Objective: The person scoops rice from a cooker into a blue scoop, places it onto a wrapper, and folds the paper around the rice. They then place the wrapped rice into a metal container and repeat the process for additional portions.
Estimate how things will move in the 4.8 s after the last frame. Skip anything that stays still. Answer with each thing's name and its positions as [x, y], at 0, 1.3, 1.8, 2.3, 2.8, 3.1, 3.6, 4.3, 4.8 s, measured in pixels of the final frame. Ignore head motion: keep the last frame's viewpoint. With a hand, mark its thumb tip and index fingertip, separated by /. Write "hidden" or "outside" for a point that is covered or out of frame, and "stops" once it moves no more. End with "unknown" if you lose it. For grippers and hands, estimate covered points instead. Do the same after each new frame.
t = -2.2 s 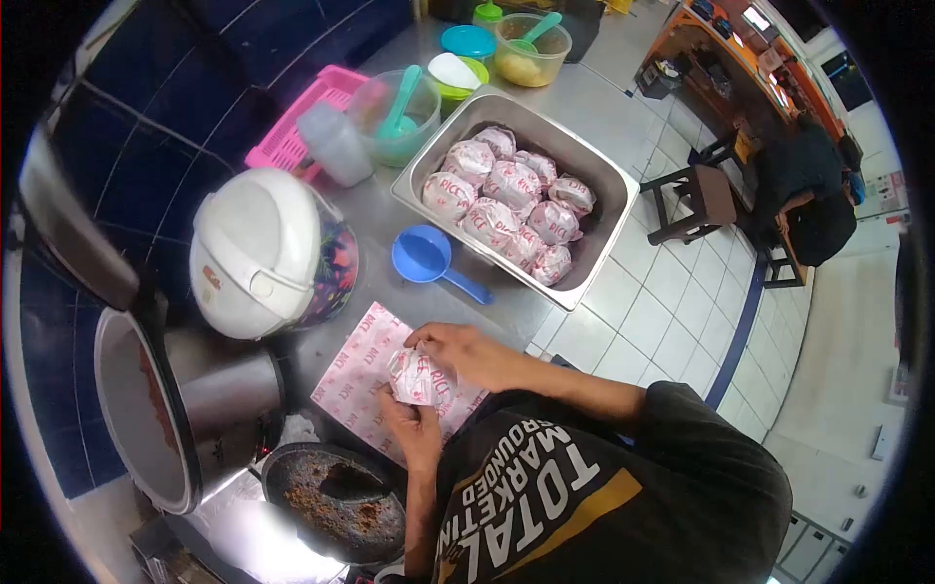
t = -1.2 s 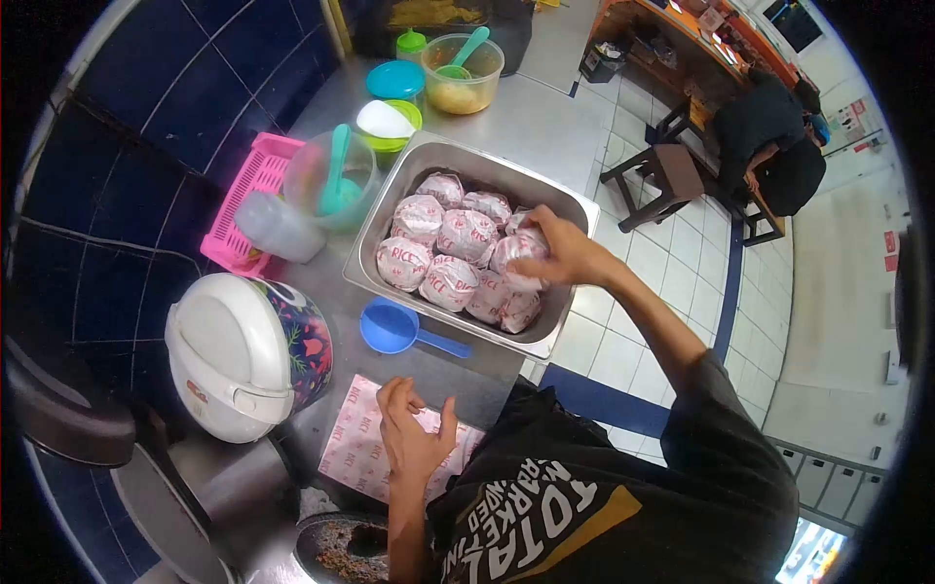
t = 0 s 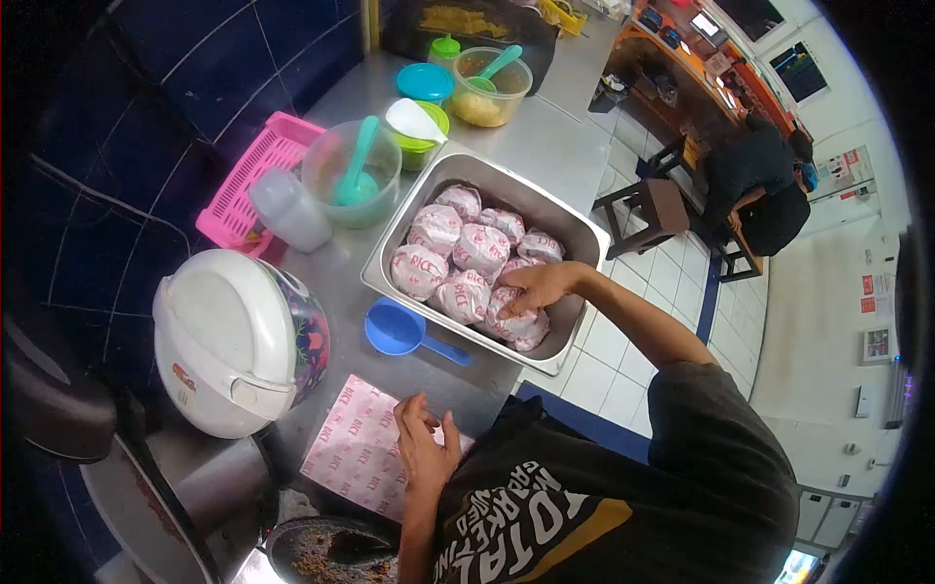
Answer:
blue plastic scoop: [397, 330] [397, 330] [397, 330] [397, 330] [400, 340] [387, 399] [120, 528] [130, 448] [166, 469]
paper-wrapped rice ball: [510, 311] [496, 314] [495, 323] [506, 324] stops
left hand: [445, 416]/[420, 392] [491, 304]/[484, 288] [435, 365]/[421, 360] [440, 338]/[429, 347] [443, 360]/[434, 355] [430, 432]/[422, 426] [145, 572]/[134, 566] [143, 485]/[131, 477] [156, 489]/[140, 465]
right hand: [502, 319]/[497, 296] [492, 333]/[491, 289] [495, 323]/[500, 282] [504, 367]/[506, 305] [532, 317]/[544, 280] [559, 291]/[552, 268] [288, 507]/[258, 488] [202, 526]/[165, 454] [210, 526]/[168, 453]

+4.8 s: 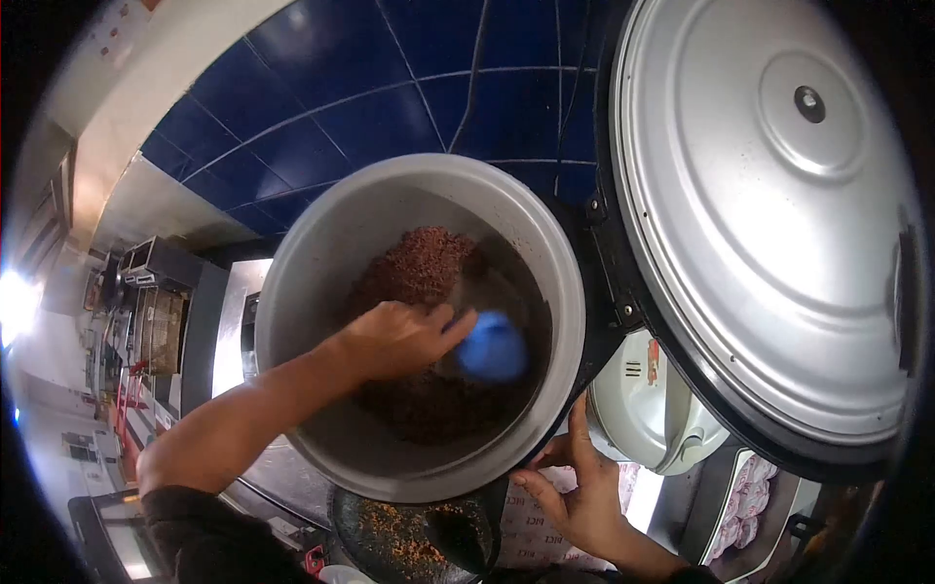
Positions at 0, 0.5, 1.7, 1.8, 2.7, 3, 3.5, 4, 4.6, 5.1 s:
blue plastic scoop: [491, 347] [436, 342] [469, 339] [468, 331] [425, 451] outside [567, 569] [579, 560] [574, 555] [570, 557]
plastic pack of pink wrappers: [541, 523] [541, 523] [541, 523] [541, 523] [541, 523] [541, 523] [541, 523] [541, 523] [571, 516] [566, 515]
portion of red rice: hidden hidden [497, 348] [498, 340] [436, 412] [526, 553] hidden hidden hidden hidden
left hand: [428, 324]/[455, 292] [401, 375]/[400, 345] [445, 364]/[434, 371] [454, 360]/[439, 364] [371, 490]/[383, 460] outside [536, 567]/[528, 556] [548, 560]/[544, 548] [546, 555]/[539, 548] [547, 551]/[535, 548]
right hand: [512, 479]/[584, 390] [511, 484]/[581, 388] [512, 485]/[579, 392] [512, 485]/[575, 396] [589, 556]/[597, 539] [587, 578]/[597, 560] [589, 576]/[601, 562] [589, 576]/[602, 561] [605, 540]/[626, 525] [595, 525]/[594, 509]

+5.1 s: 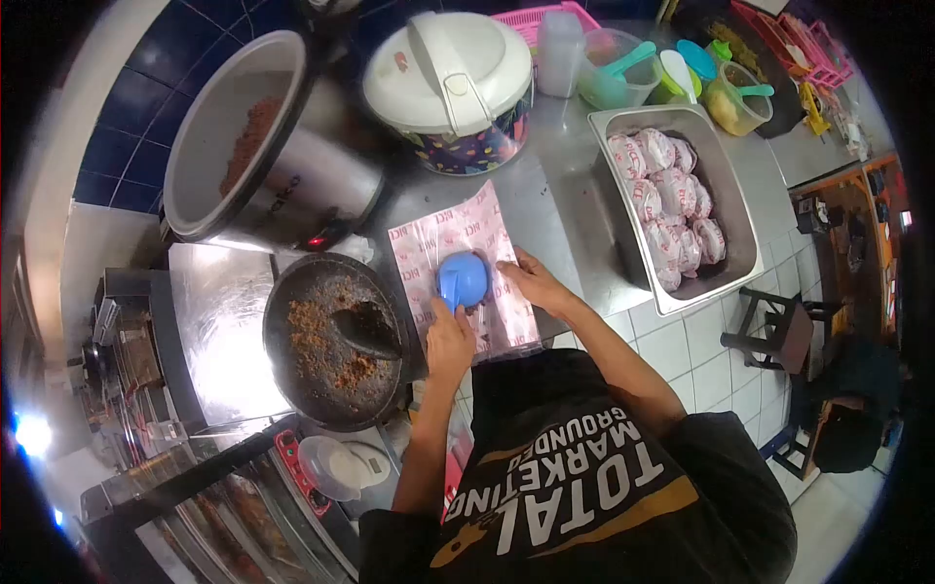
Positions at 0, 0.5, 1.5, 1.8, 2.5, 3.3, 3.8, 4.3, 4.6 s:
blue plastic scoop: [462, 280] [437, 294] [436, 306] [433, 305] [432, 303] [432, 312] stops
plastic pack of pink wrappers: [465, 266] [468, 269] [516, 263] [513, 266] [513, 266] [513, 266] [517, 264] [517, 260] [522, 253]
portion of red rice: hidden [432, 284] [434, 298] [430, 299] [429, 296] [430, 307] stops
left hand: [459, 307]/[446, 310] [434, 319]/[449, 318] [436, 330]/[459, 326] [436, 330]/[461, 322] [450, 327]/[460, 329] [455, 333]/[452, 352] [459, 347]/[445, 357] [501, 351]/[485, 342] [532, 340]/[520, 307]
right hand: [499, 263]/[496, 254] [475, 248]/[464, 240] [494, 289]/[487, 278] [484, 313]/[483, 309] [466, 295]/[461, 285] [491, 228]/[486, 223] [491, 200]/[493, 199] [488, 198]/[490, 196] [484, 187]/[488, 185]

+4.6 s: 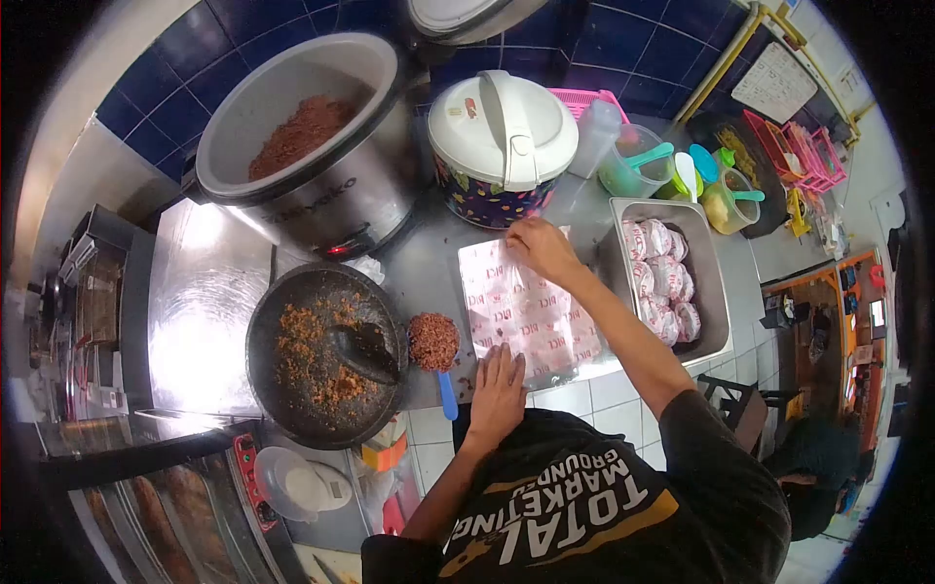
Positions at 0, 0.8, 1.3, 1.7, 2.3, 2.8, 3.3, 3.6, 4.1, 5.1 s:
blue plastic scoop: [434, 347] [434, 347] [434, 347] [440, 366] [440, 340] [491, 303] [517, 313] [525, 305] [433, 286] [424, 262]
plastic pack of pink wrappers: [526, 308] [534, 322] [523, 293] [511, 240] stops
loose pink wrapper sheets: hidden [536, 294] [557, 199] [525, 298] [544, 323] [545, 314] [553, 309] [549, 310] [530, 304] [520, 306]
portion of red rice: [432, 340] [432, 340] [432, 340] [434, 358] [441, 334] hidden hidden hidden [512, 310] [512, 310]
left hand: [524, 388]/[520, 356] [525, 390]/[517, 357] [522, 395]/[516, 362] [465, 407]/[442, 389] [455, 379]/[447, 371] [482, 340]/[476, 325] [496, 349]/[491, 323] [504, 346]/[499, 321] [444, 323]/[452, 323] [425, 300]/[412, 288]
right hand: [512, 241]/[516, 240] [535, 224]/[538, 218] [607, 164]/[606, 147] [600, 284]/[599, 293] [573, 358]/[568, 356] [541, 367]/[534, 374] [574, 354]/[565, 362] [579, 355]/[582, 356] [582, 356]/[591, 362] [592, 353]/[590, 352]

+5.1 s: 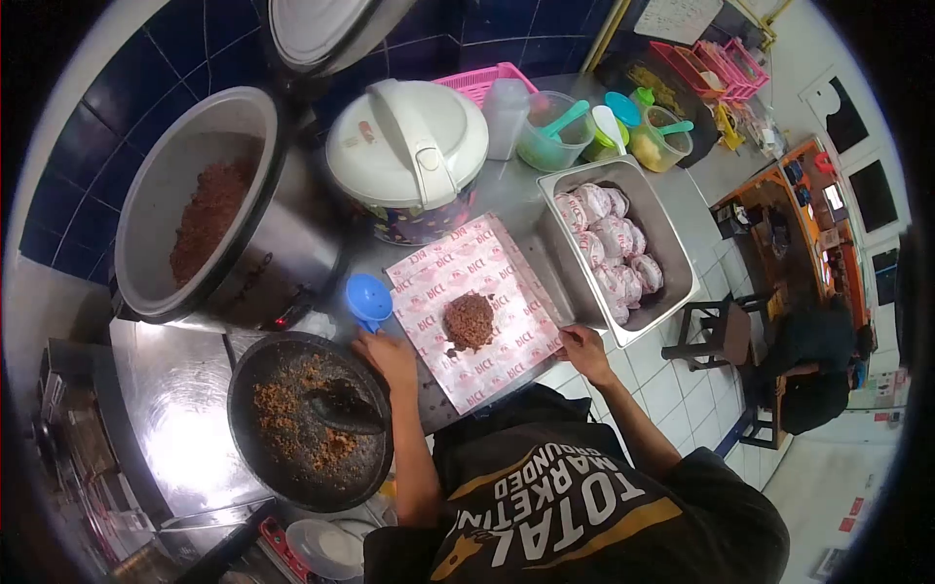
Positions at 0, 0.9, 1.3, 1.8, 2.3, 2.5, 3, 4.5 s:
pink printed wrapper sheet: [475, 318] [479, 322] [479, 320] [480, 319] [484, 317] [484, 318] [491, 335] [472, 324]
portion of red rice: [469, 321] [469, 321] [469, 321] [469, 321] [469, 321] [470, 325] [478, 338] [464, 320]
left hand: [381, 337]/[365, 329] [545, 362]/[536, 342] [540, 354]/[536, 346] [536, 358]/[528, 350] [489, 379]/[489, 368] [495, 391]/[496, 380] [477, 378]/[482, 369] [496, 358]/[485, 333]
right hand: [561, 334]/[558, 333] [562, 327]/[545, 333] [560, 326]/[543, 335] [553, 337]/[550, 319] [524, 375]/[519, 363] [521, 375]/[510, 363] [541, 342]/[550, 307] [466, 290]/[462, 276]

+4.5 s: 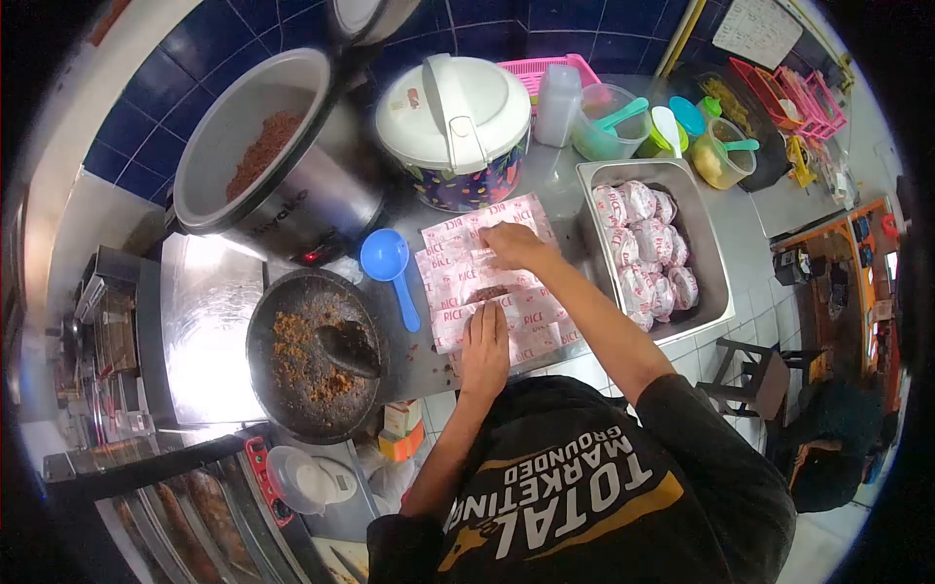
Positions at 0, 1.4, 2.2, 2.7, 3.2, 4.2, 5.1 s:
pink printed wrapper sheet: [489, 296] [488, 312] [490, 313] [491, 311] [491, 311] [556, 270] [678, 272]
left hand: [503, 335]/[498, 307] [504, 335]/[498, 314] [466, 326]/[466, 318] [464, 326]/[459, 313] [462, 335]/[465, 322] [548, 296]/[551, 277] [534, 285]/[521, 252]
right hand: [493, 264]/[492, 249] [510, 316]/[505, 310] [514, 305]/[516, 302] [517, 308]/[517, 301] [521, 318]/[521, 314] [587, 264]/[572, 247] [675, 260]/[687, 258]

